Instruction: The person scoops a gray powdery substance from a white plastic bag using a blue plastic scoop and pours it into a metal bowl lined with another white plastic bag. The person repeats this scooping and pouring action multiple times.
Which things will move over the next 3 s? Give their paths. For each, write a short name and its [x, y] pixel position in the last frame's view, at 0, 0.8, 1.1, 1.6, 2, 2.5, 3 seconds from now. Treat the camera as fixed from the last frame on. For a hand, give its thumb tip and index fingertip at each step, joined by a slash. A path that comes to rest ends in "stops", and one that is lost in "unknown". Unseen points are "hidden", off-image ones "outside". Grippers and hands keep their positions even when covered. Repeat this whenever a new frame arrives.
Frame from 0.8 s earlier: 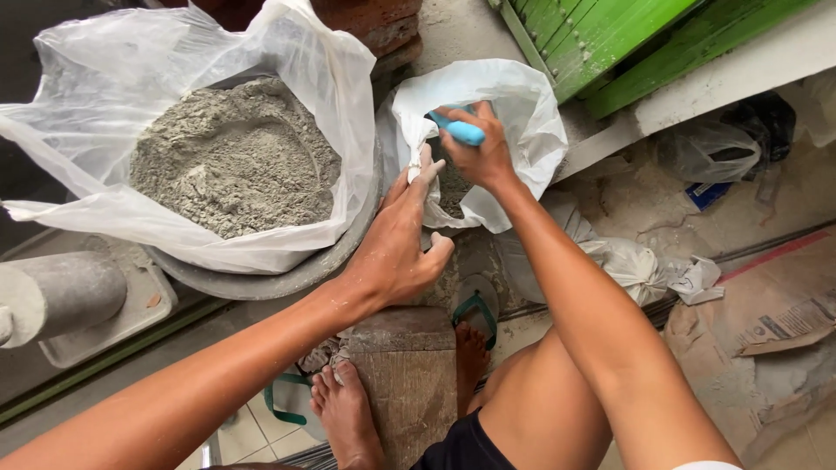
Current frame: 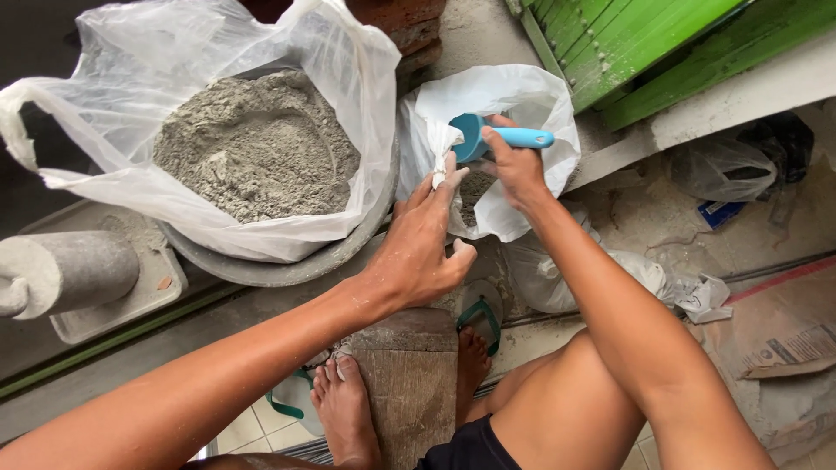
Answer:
blue plastic scoop: [486, 137] [493, 136] [494, 140] [532, 157] [586, 175] [636, 126] [448, 111]
left hand: [462, 251]/[466, 170] [458, 255]/[463, 176] [455, 244]/[446, 158] [461, 249]/[435, 156] [483, 245]/[438, 159] [418, 202]/[426, 162] [156, 175]/[26, 161]
right hand: [482, 130]/[493, 115] [504, 121]/[510, 111] [514, 135]/[513, 122] [576, 167]/[565, 149] [645, 198]/[631, 177] [729, 198]/[693, 135] [557, 181]/[522, 96]

